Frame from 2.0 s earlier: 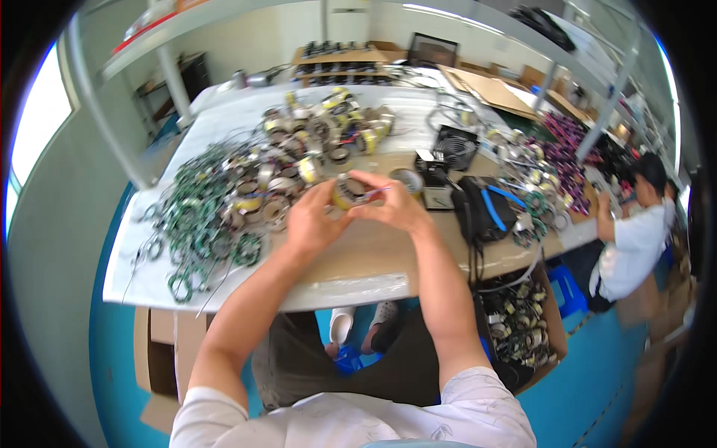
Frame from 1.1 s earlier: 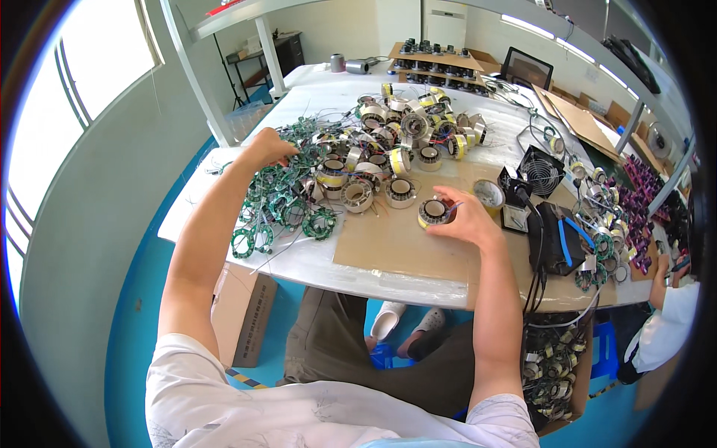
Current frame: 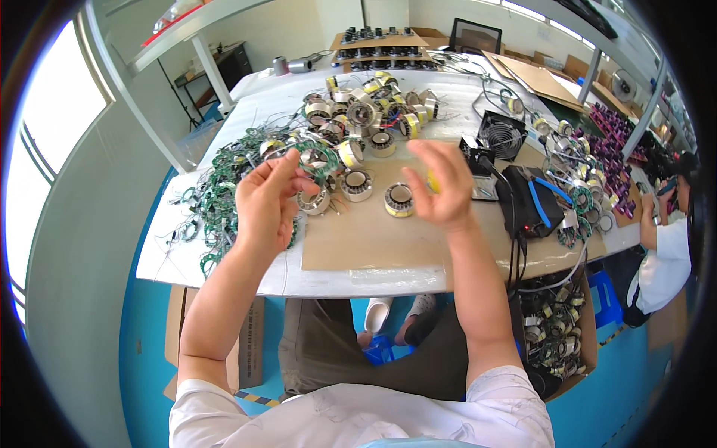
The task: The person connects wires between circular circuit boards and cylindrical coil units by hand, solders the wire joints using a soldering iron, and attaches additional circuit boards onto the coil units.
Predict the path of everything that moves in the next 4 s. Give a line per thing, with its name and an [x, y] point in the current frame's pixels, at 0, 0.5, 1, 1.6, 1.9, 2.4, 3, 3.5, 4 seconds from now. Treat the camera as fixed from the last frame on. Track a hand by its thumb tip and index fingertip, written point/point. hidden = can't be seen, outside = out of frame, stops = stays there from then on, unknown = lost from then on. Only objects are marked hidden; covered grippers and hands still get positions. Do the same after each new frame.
green ring circuit board with wires: [317, 160] [394, 162] [384, 163] [384, 173] [384, 175] [381, 170] [387, 171] stops
left hand: [289, 151]/[293, 170] [336, 160]/[334, 155] [375, 170]/[371, 160] [377, 184]/[373, 177] [375, 186]/[373, 178] [368, 182]/[374, 166] [370, 185]/[376, 167] stops
right hand: [407, 170]/[415, 142] [395, 167]/[391, 157] [408, 171]/[397, 153] [404, 188]/[405, 182] [382, 188]/[385, 182] [383, 185]/[386, 184] stops

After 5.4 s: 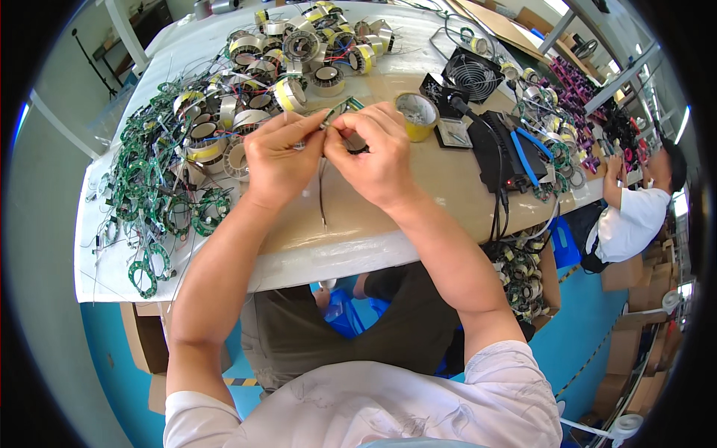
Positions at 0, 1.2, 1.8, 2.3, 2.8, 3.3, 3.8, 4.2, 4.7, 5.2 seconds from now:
green ring circuit board with wires: [344, 109] [326, 121] [336, 119] [334, 109] [340, 109] [343, 112] [337, 105] [337, 105] [341, 104] [344, 104]
left hand: [320, 129]/[325, 108] [312, 135]/[321, 108] [320, 127]/[324, 111] [322, 119]/[325, 103] [322, 123]/[329, 107] [327, 125]/[330, 116] [322, 110]/[326, 109] [322, 116]/[323, 110] [324, 116]/[326, 109] [327, 119]/[328, 109]
right hand: [335, 132]/[343, 131] [395, 145]/[373, 129] [344, 134]/[341, 135] [341, 119]/[337, 119] [336, 122]/[336, 122] [337, 131]/[335, 128] [348, 110]/[352, 113] stops

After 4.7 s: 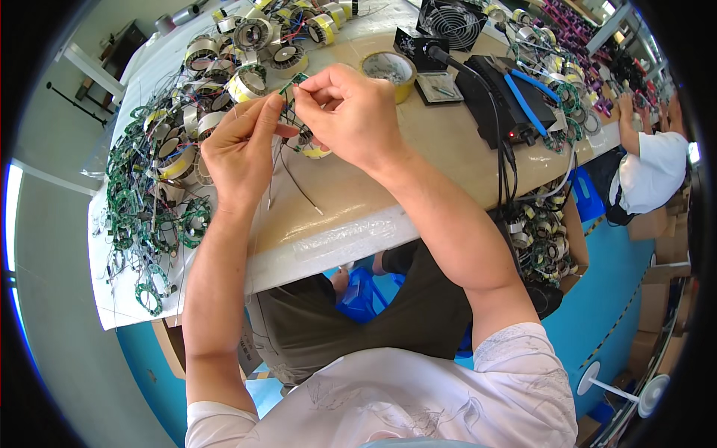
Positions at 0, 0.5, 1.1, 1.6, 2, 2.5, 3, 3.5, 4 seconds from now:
green ring circuit board with wires: [294, 85] [295, 84] [314, 98] stops
left hand: [277, 102]/[279, 94] [281, 105]/[280, 94] [306, 122]/[311, 105] [308, 126]/[317, 109] [250, 100]/[225, 58] [271, 112]/[265, 113] [280, 116]/[269, 115] [291, 117]/[282, 114] [294, 116]/[285, 114]
right hand: [298, 93]/[308, 92] [297, 94]/[308, 95] [341, 80]/[348, 88] [331, 93]/[330, 84] [331, 91]/[330, 82] [331, 89]/[330, 80] [332, 90]/[331, 81] [333, 90]/[329, 81] [371, 57]/[367, 66]

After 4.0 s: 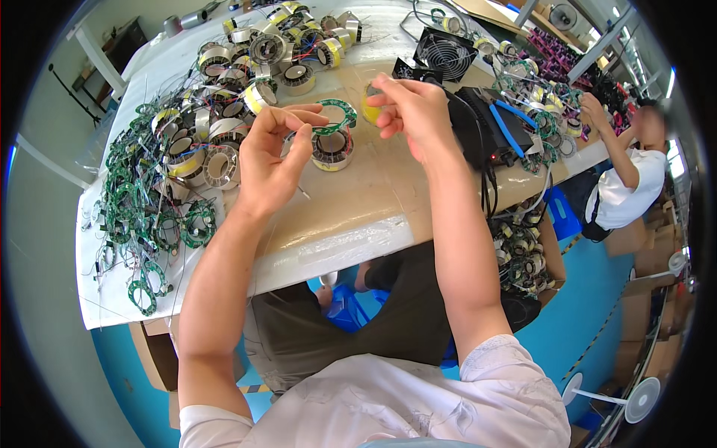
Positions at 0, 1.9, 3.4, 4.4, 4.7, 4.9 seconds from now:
black soldering iron: [435, 83] [397, 161] [422, 151] [394, 100] [422, 125] [421, 132]
right hand: [379, 83]/[373, 91] [401, 170]/[407, 156] [407, 142]/[404, 120] [379, 122]/[380, 99] [442, 133]/[431, 113] [445, 132]/[430, 122]

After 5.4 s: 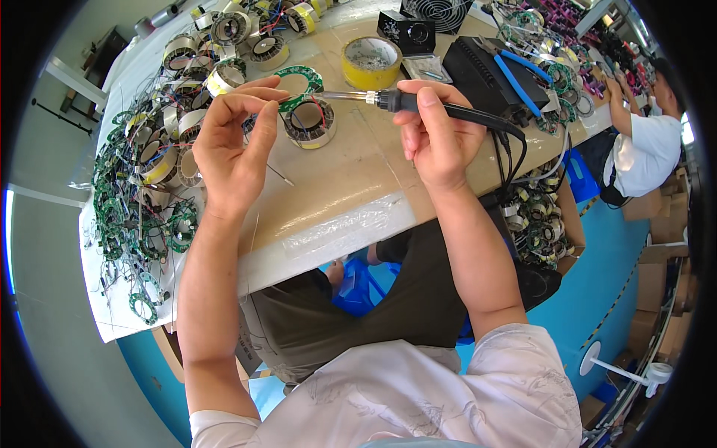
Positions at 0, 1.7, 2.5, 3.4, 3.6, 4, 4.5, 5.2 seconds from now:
cylindrical coil unit with yellow tape: [309, 123] [309, 123] [309, 123] [309, 123] [309, 123] [420, 51] hidden hidden
green ring circuit board with wires: [298, 87] [297, 87] [298, 86] [299, 88] [319, 87] [425, 4] hidden hidden
black soldering iron: [399, 101] [398, 98] [414, 87] [427, 41] stops
left hand: [274, 108]/[269, 105] [274, 108]/[268, 103] [273, 107]/[265, 104] [278, 107]/[270, 108] [285, 104]/[279, 104] [234, 89]/[233, 94] [260, 96]/[257, 101] [292, 132]/[311, 111]
right hand: [424, 93]/[407, 86] [423, 88]/[403, 85] [438, 80]/[421, 75] [359, 94]/[361, 85] [309, 120]/[325, 111] [444, 4]/[447, 17] [564, 43]/[568, 48] [288, 62]/[284, 43]

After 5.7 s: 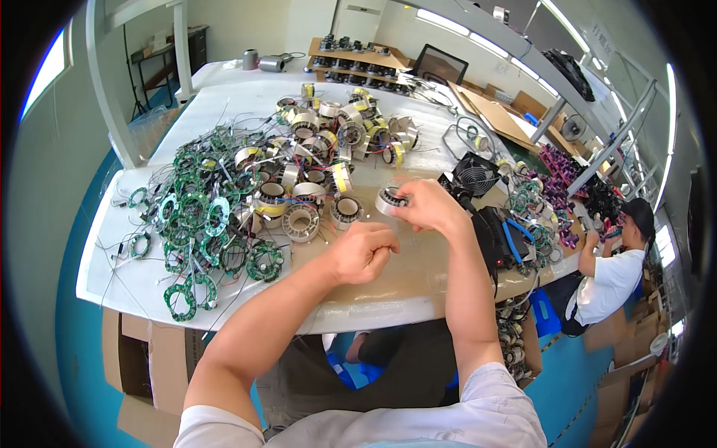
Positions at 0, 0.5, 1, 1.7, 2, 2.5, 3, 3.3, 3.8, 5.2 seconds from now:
cylindrical coil unit with yellow tape: [392, 200] [384, 219] [383, 221] [383, 237] [364, 239] [398, 237] [401, 240] [401, 240] [393, 237] [394, 257]
green ring circuit board with wires: hidden hidden hidden [309, 49] [325, 48] [378, 207] [382, 216] [376, 216] [358, 205] [371, 201]
left hand: [383, 248]/[394, 250] [359, 198]/[373, 186] [338, 157]/[339, 155] [291, 56]/[289, 53] [307, 59]/[302, 54] [371, 203]/[369, 196] [369, 226]/[371, 215] [367, 222]/[371, 211] [353, 201]/[349, 192] [358, 209]/[365, 193]
right hand: [397, 213]/[402, 206] [378, 233]/[387, 219] [378, 234]/[386, 219] [379, 248]/[387, 234] [362, 252]/[367, 237] [396, 260]/[398, 237] [384, 221]/[387, 211] [386, 227]/[385, 216] [392, 252]/[385, 214] [372, 210]/[371, 204]

